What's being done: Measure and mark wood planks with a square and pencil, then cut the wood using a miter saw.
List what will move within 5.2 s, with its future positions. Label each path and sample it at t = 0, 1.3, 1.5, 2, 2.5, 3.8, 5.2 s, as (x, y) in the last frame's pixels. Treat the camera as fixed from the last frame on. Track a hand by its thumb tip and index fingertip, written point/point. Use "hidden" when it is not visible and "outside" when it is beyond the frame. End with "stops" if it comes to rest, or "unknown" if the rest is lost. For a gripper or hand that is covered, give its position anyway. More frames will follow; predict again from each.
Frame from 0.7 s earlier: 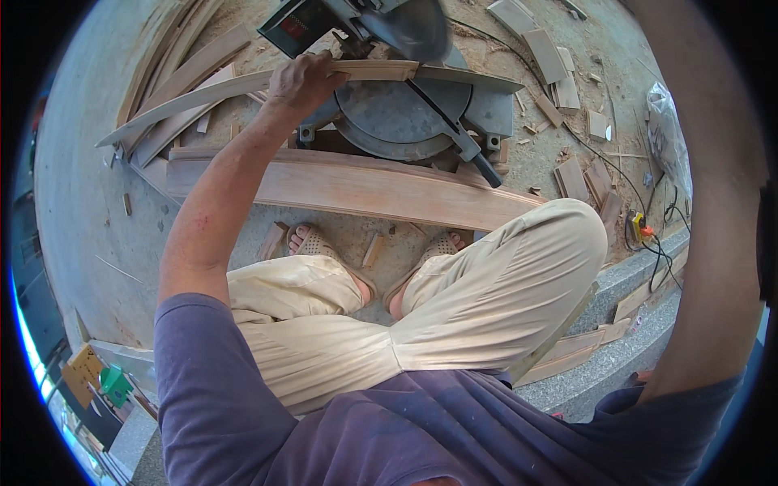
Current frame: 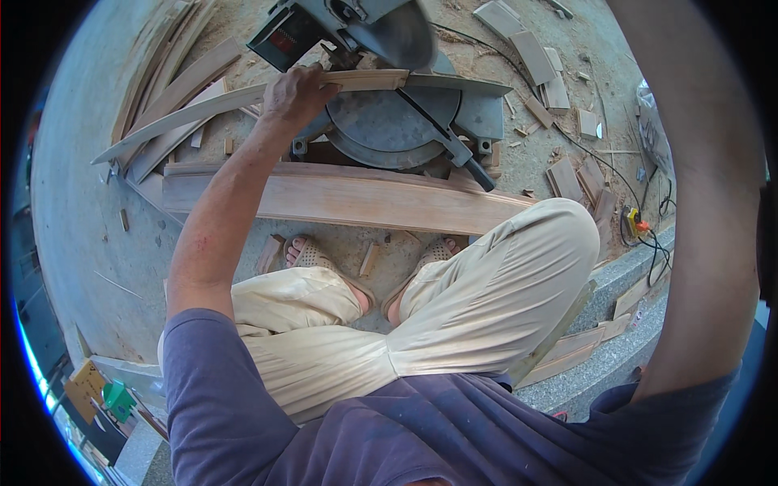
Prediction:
long thin wooden trim strip: (249, 95) (244, 99) (245, 99) (246, 100) (247, 100) (235, 98) (234, 104)
miter saw with teal handle: (377, 75) (377, 60) (375, 63) (376, 63) (378, 60) (367, 46) (375, 49)
right hand: outside outside outside outside outside (666, 279)/(680, 279) (465, 169)/(475, 164)

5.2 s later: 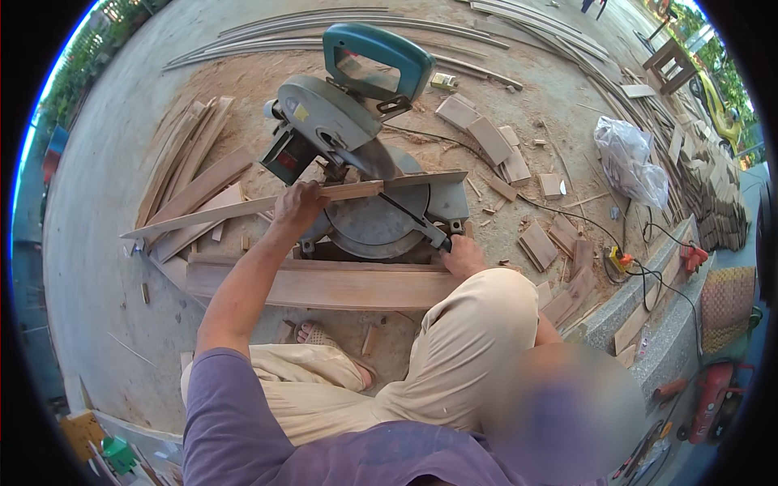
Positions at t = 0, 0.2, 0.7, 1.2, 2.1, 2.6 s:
miter saw with teal handle: (359, 160) (357, 165) (351, 165) (340, 161) (342, 161) (348, 162)
right hand: (444, 253)/(453, 248) (444, 252)/(454, 249) (439, 260)/(445, 258) (449, 268)/(454, 266) (456, 271)/(462, 270) (443, 261)/(451, 260)

